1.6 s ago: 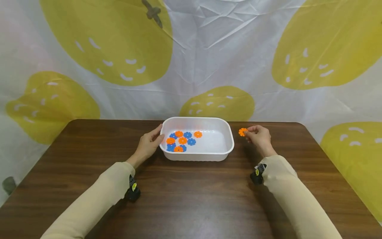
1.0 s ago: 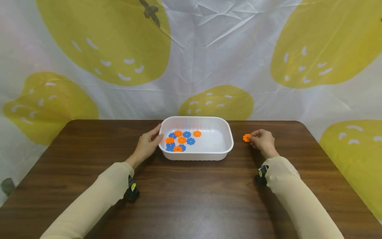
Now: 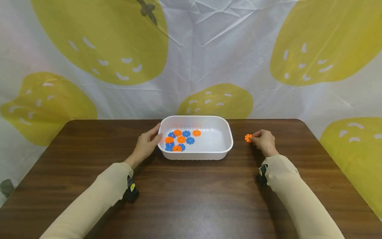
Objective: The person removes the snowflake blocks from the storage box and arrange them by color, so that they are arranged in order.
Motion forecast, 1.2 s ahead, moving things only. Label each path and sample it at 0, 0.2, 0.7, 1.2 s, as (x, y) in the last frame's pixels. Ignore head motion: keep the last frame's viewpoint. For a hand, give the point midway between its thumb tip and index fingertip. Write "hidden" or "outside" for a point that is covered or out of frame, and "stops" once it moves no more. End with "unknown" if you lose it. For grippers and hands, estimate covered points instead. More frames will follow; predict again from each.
right hand: (251, 137) (251, 138) (251, 137) (236, 122)

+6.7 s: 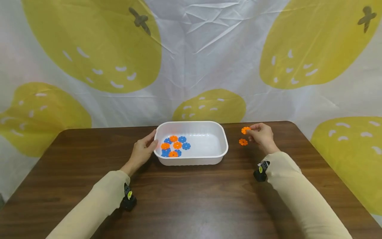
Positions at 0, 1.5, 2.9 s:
orange snowflake block: (245, 130) (256, 141) hidden
right hand: (247, 129) (257, 141) (240, 128)

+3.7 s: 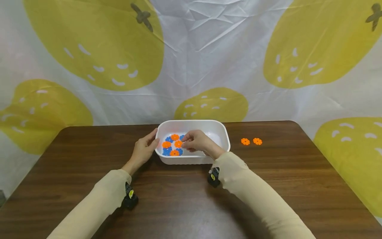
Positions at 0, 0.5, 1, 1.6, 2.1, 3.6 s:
orange snowflake block: (174, 153) (174, 153) (174, 153) (174, 153) (174, 153) (188, 136)
right hand: (185, 143) (180, 149) (179, 150) (180, 151) (180, 152) (193, 135)

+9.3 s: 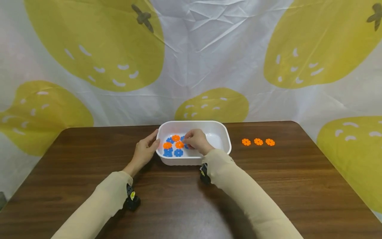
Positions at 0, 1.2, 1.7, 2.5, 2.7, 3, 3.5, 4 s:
orange snowflake block: (180, 145) (180, 145) (179, 145) (179, 145) (179, 145) (180, 144) (181, 139) (189, 133)
right hand: (186, 140) (184, 144) (183, 144) (184, 144) (185, 143) (185, 143) (186, 138) (194, 131)

